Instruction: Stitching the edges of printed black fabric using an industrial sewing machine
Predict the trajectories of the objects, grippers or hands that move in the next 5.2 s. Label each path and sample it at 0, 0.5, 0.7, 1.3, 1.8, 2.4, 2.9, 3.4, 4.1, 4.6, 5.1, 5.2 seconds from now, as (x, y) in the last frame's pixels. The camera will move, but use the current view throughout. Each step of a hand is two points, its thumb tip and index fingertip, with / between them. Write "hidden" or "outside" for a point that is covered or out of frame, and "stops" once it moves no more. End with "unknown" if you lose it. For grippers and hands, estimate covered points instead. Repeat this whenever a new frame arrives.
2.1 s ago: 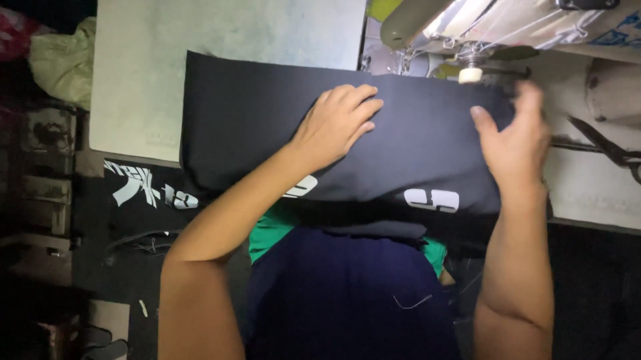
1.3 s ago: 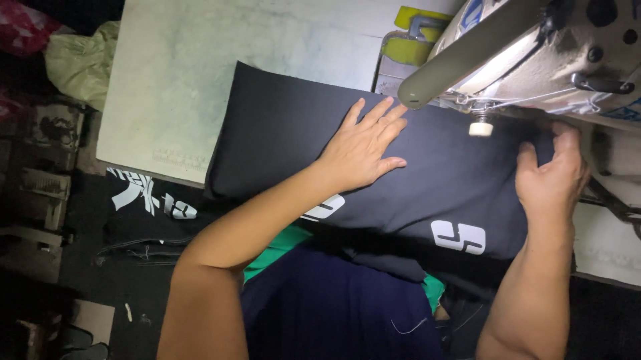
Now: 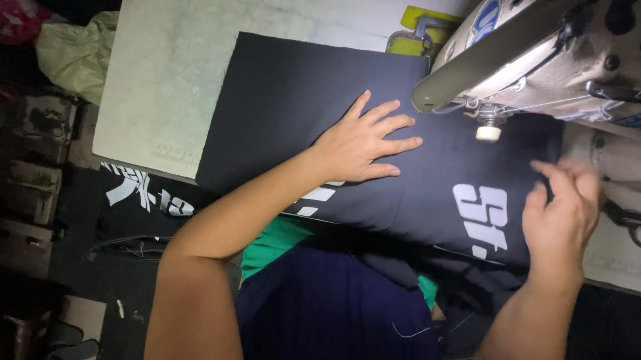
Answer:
black fabric with white print: (396, 185) (404, 181) (404, 182) (404, 196) (404, 196) (404, 196) (404, 196) (404, 196) (406, 201) (406, 188) (412, 174) (411, 175)
left hand: (399, 173)/(419, 143) (401, 173)/(424, 142) (400, 173)/(423, 142) (447, 146)/(469, 115) (441, 148)/(458, 123) (424, 135)/(444, 122) (449, 130)/(458, 118) (430, 123)/(432, 128) (380, 166)/(399, 155) (397, 168)/(416, 149) (400, 141)/(418, 127) (380, 177)/(383, 182)
right hand: (538, 185)/(535, 165) (446, 114)/(461, 96) (436, 122)/(451, 115) (433, 131)/(443, 111) (420, 157)/(424, 149) (438, 138)/(436, 133) (439, 100)/(447, 94) (440, 103)/(441, 113) (514, 235)/(548, 225) (541, 208)/(530, 186) (546, 187)/(539, 171) (532, 212)/(540, 192)

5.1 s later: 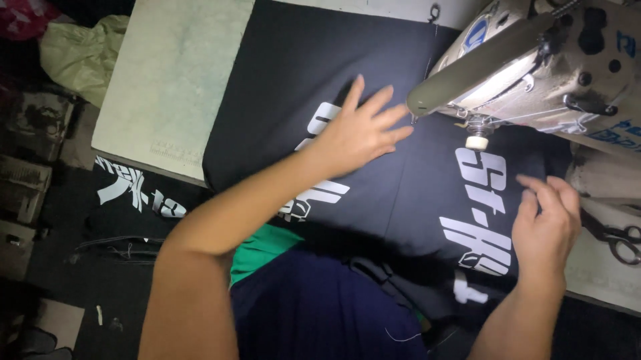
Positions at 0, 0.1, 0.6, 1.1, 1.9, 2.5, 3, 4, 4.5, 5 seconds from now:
black fabric with white print: (401, 180) (400, 181) (389, 185) (395, 184) (403, 152) (401, 146) (403, 145) (392, 129) (397, 125) (401, 136)
left hand: (390, 146)/(408, 133) (369, 181)/(373, 185) (352, 229)/(347, 232) (386, 171)/(410, 158) (394, 117)/(403, 108) (373, 207)/(361, 209) (383, 150)/(404, 140) (389, 218)/(391, 177) (393, 159)/(400, 156) (394, 129)/(399, 131)
right hand: (528, 197)/(521, 182) (515, 221)/(522, 202) (418, 186)/(418, 164) (413, 212)/(398, 203) (427, 153)/(416, 148) (413, 185)/(408, 171) (411, 185)/(403, 172) (420, 173)/(420, 159) (411, 187)/(402, 180) (426, 160)/(411, 157)

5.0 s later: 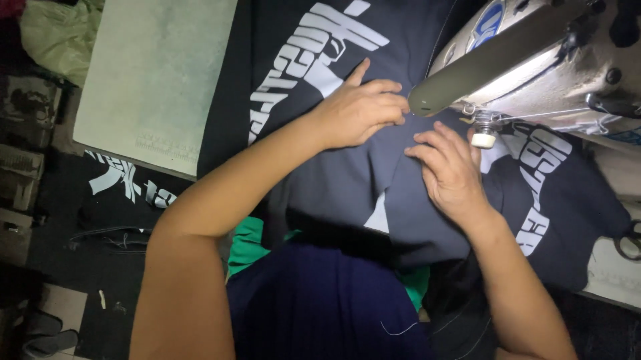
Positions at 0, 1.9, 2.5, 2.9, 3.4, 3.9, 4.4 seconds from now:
black fabric with white print: (401, 130) (343, 119) (357, 133) (305, 126) (373, 165) (386, 171) (393, 177)
left hand: (394, 123)/(399, 124) (386, 81)/(395, 85) (366, 151)/(334, 96) (379, 157)/(375, 156) (376, 149)/(372, 118) (384, 155)/(397, 130) (384, 158)/(391, 129)
right hand: (427, 156)/(411, 153) (490, 95)/(482, 76) (475, 191)/(490, 176) (448, 156)/(474, 137) (521, 173)/(515, 159) (420, 155)/(420, 133) (424, 146)/(417, 123)

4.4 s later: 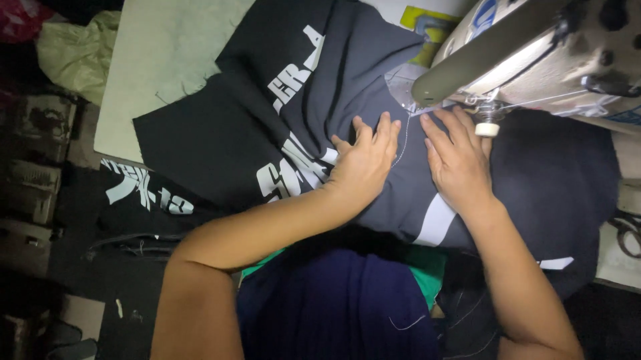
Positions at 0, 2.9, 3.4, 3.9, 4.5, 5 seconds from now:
black fabric with white print: (401, 170) (398, 170) (397, 178) (380, 193) (370, 188) (375, 183)
dark metal scissors: (623, 230) (623, 230) (623, 230) (598, 215) (596, 227) (418, 199)
left hand: (391, 152)/(396, 123) (419, 133)/(394, 136) (400, 164)/(375, 163) (388, 173)/(384, 144) (407, 120)/(415, 133) (417, 124)/(415, 136)

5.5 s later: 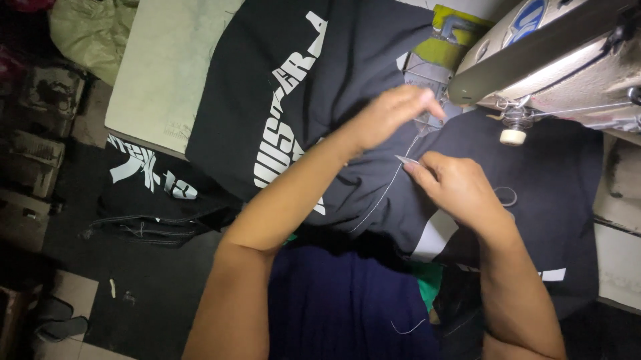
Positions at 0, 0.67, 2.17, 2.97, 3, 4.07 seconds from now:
black fabric with white print: (386, 175) (391, 176) (416, 160) (416, 164) stops
dark metal scissors: (441, 175) hidden hidden hidden hidden outside
left hand: (428, 96)/(445, 111) (386, 154)/(398, 152) (421, 122)/(420, 119) (410, 125)/(431, 106) (410, 125)/(430, 107) (403, 148)/(422, 143)

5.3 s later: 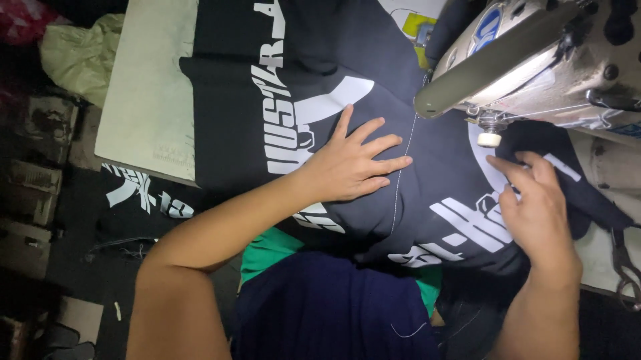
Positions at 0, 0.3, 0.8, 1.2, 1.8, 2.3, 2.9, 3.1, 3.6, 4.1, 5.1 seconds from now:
black fabric with white print: (401, 150) (402, 129) (398, 131) (401, 131) (396, 127) (391, 117) (389, 112) (389, 108) (388, 85) (371, 52) (334, 49)
dark metal scissors: (623, 260) (623, 260) (623, 260) (623, 260) (623, 260) (623, 260) (623, 260) (623, 260) (623, 260) (623, 260) (593, 239)
left hand: (388, 181)/(409, 160) (393, 159)/(416, 139) (392, 164)/(403, 159) (391, 198)/(409, 179) (405, 142)/(420, 130) (390, 199)/(409, 174) (392, 193)/(413, 167) (387, 188)/(409, 164) (393, 146)/(401, 142) (406, 102)/(415, 99) (426, 16)/outside
right hand: (513, 188)/(492, 160) (520, 151)/(519, 150) (498, 219)/(538, 190) (508, 213)/(493, 187) (517, 161)/(521, 135) (501, 207)/(479, 184) (430, 185)/(422, 166) (425, 188)/(419, 167) (441, 144)/(433, 125) (484, 107)/(480, 98) (584, 216)/(595, 215)

